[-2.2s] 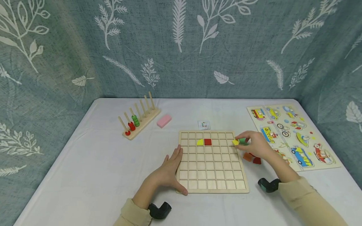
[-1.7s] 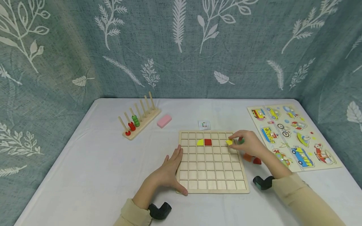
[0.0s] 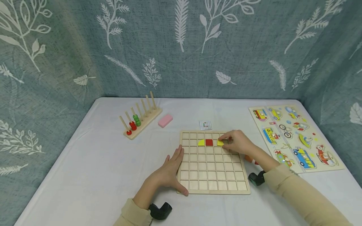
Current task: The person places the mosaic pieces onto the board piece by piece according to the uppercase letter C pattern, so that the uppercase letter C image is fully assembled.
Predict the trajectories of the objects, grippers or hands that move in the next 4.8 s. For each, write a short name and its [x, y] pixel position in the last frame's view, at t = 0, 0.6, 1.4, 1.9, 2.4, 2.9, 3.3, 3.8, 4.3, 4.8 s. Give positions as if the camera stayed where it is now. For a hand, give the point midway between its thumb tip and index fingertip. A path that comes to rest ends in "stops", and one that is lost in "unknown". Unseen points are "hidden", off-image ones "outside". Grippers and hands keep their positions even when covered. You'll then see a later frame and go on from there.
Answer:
right hand: [212, 142] [211, 142] [210, 143] [212, 142] [217, 142] [226, 142] [230, 143] [234, 143] [235, 140] [236, 139]

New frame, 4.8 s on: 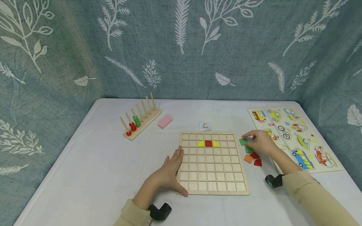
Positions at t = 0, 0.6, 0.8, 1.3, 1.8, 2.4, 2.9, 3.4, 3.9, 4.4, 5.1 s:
green square mosaic piece: [243, 142] [244, 142] [244, 142] [244, 142] [243, 142] [239, 143] [232, 144] [226, 145] [221, 146] [215, 149] [207, 150]
right hand: [236, 140] [236, 141] [236, 141] [236, 141] [236, 141] [231, 142] [225, 143] [220, 145] [213, 145] [208, 148] [199, 149]

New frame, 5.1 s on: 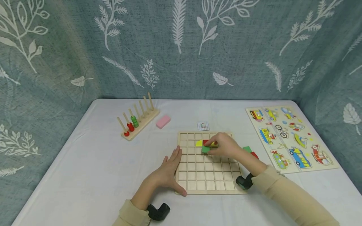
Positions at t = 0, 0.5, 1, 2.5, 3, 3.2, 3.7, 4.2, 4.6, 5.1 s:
right hand: [198, 149] [194, 149] [192, 149] [195, 147] [207, 145] [212, 145] [222, 143] [229, 143] [233, 145] [236, 147]

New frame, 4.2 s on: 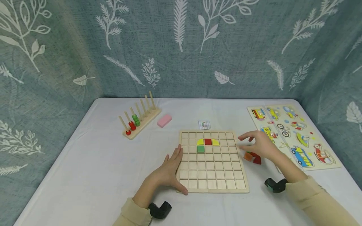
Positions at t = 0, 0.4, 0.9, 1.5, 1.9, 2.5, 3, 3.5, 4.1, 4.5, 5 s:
green square mosaic piece: [248, 149] [248, 149] [248, 148] [248, 148] [249, 147] [249, 148] [248, 147] [245, 147] [236, 150] [231, 150] [223, 151]
right hand: [230, 142] [235, 143] [238, 146] [238, 146] [239, 146] [241, 147] [241, 146] [238, 147] [229, 149] [223, 150] [216, 151]

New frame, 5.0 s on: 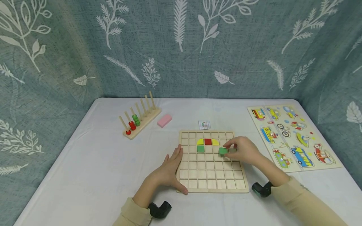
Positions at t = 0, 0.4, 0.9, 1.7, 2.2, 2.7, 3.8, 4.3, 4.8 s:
green square mosaic piece: [223, 151] [217, 152] [210, 150] [203, 152] [201, 155] stops
right hand: [216, 151] [210, 151] [204, 150] [197, 152] [194, 154] [194, 154] [195, 152] [202, 150] [209, 148]

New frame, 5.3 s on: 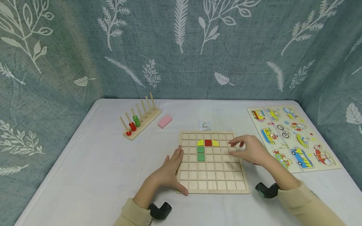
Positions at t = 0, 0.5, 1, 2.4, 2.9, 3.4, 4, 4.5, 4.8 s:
right hand: [221, 147] [232, 149] [241, 150] [249, 154] stops

